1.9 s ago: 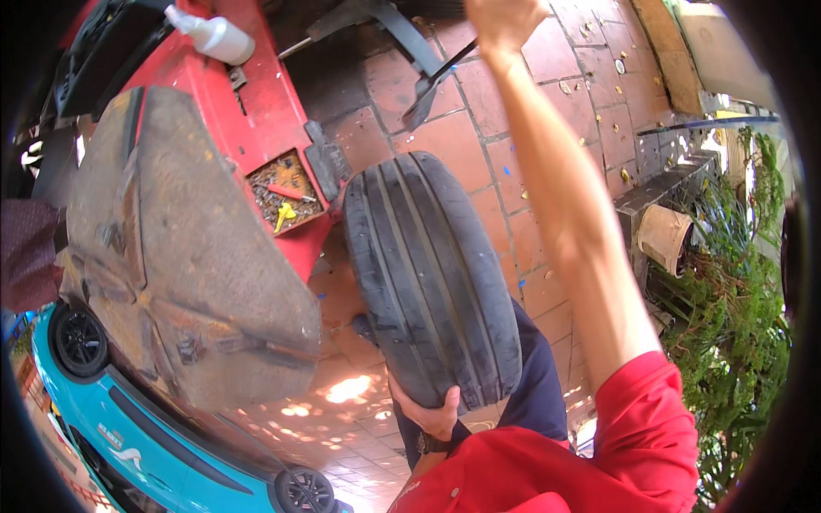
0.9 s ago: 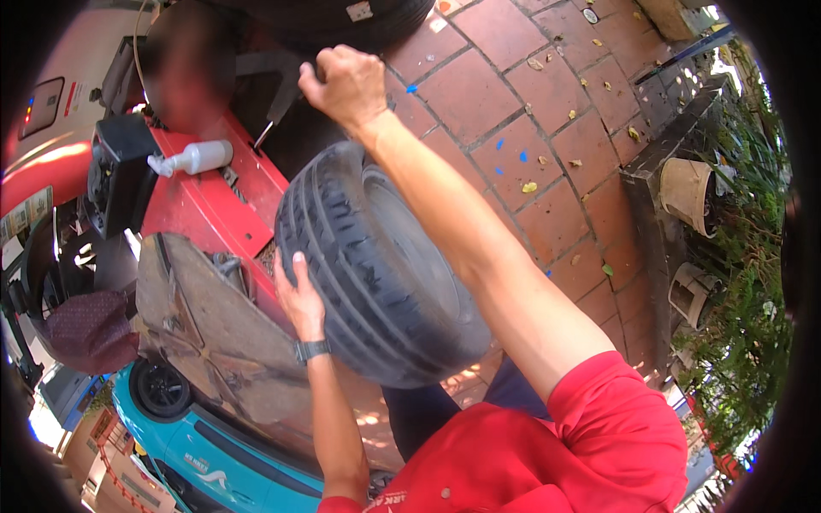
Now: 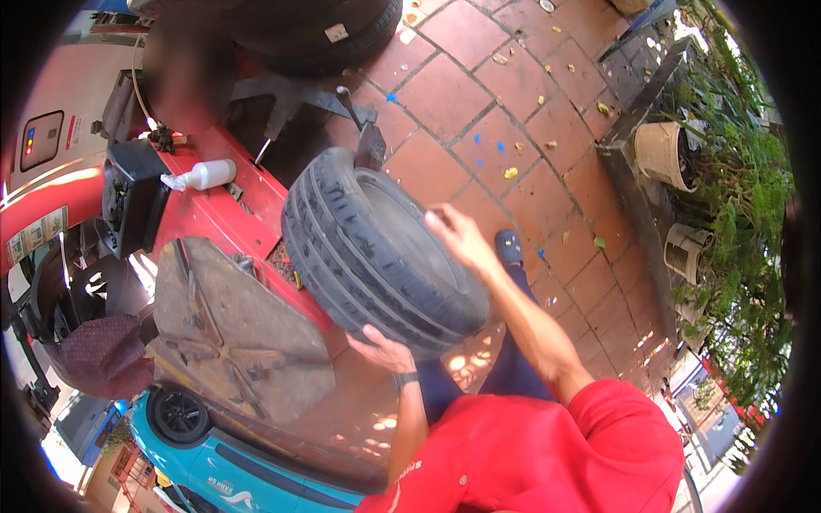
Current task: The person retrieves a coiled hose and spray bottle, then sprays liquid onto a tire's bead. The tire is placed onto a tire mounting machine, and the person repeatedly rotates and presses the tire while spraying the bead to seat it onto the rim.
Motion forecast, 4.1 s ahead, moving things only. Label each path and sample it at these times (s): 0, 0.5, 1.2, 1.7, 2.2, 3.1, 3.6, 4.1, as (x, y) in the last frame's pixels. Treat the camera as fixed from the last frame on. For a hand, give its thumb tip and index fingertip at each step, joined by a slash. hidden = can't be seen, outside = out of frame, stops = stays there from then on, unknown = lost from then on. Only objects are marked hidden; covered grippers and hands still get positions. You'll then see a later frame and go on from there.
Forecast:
black tire on steel rim: (382, 254) (386, 256) (386, 258) (386, 260) (369, 258) (411, 288) (424, 277) (438, 321)
bead breaker arm with blade and handle: (367, 128) (367, 128) (367, 128) (367, 128) (367, 128) (369, 153) (338, 197) (338, 197)
left hand: (365, 326)/(345, 324) (364, 326)/(346, 323) (365, 322)/(350, 320) (362, 325)/(348, 324) (362, 331)/(347, 327) (458, 386)/(432, 386) (457, 376)/(439, 349) (449, 373)/(413, 355)
right hand: (422, 211)/(430, 202) (402, 275)/(421, 256) (401, 271)/(421, 254) (398, 275)/(422, 249) (326, 145)/(367, 104) (366, 121)/(378, 96) (505, 310)/(493, 308) (492, 284)/(487, 269)

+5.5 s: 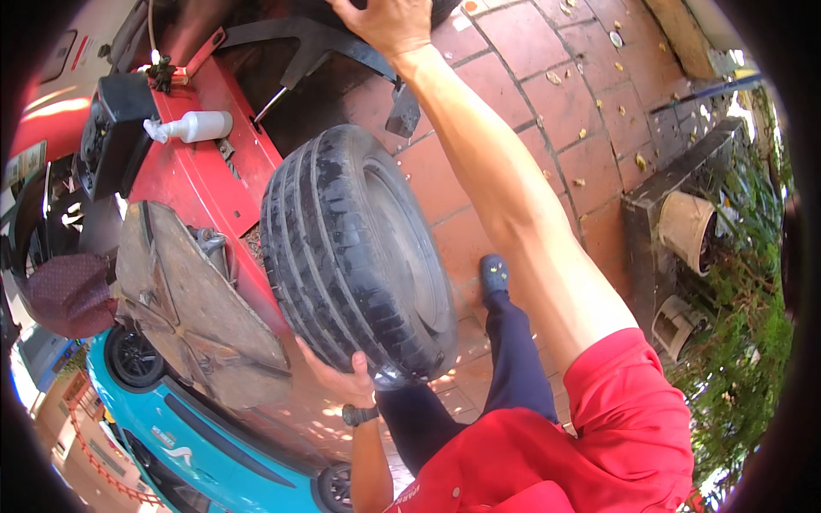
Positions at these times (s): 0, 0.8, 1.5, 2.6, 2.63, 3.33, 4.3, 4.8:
black tire on steel rim: (359, 256) (369, 270) (377, 281) (380, 277) (381, 277) (380, 275) (394, 279) (379, 279)
bead breaker arm with blade and handle: (405, 100) (385, 133) stops
left hand: (366, 356)/(298, 344) (369, 343)/(304, 336) (359, 336)/(302, 327) (353, 339)/(296, 331) (353, 339)/(296, 331) (343, 348)/(289, 337) (333, 338)/(282, 328) (336, 337)/(286, 331)
right hand: outside (315, 74)/(364, 36) (389, 307)/(419, 290) (383, 311)/(425, 286) (382, 311)/(425, 286) (370, 319)/(412, 294) (366, 310)/(396, 299) (417, 308)/(412, 301)

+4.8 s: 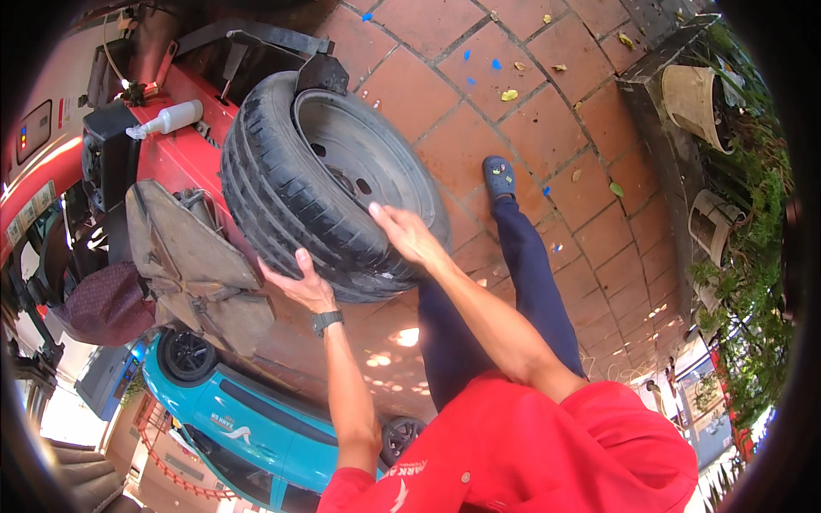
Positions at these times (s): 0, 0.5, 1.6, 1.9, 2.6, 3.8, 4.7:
black tire on steel rim: (331, 186) (339, 192) (347, 205) (355, 218) (360, 225) (375, 223) (388, 228)
bead breaker arm with blade and handle: (321, 62) (321, 62) (339, 30) (327, 47) (301, 92) (301, 92) (303, 106)
left hand: (298, 250)/(259, 256) (294, 255)/(258, 259) (398, 319)/(341, 322) (404, 335)/(352, 335) (399, 341)/(346, 338) (380, 308)/(397, 292) (412, 328)/(390, 317)
right hand: (370, 204)/(377, 204) (380, 227)/(379, 216) outside unknown

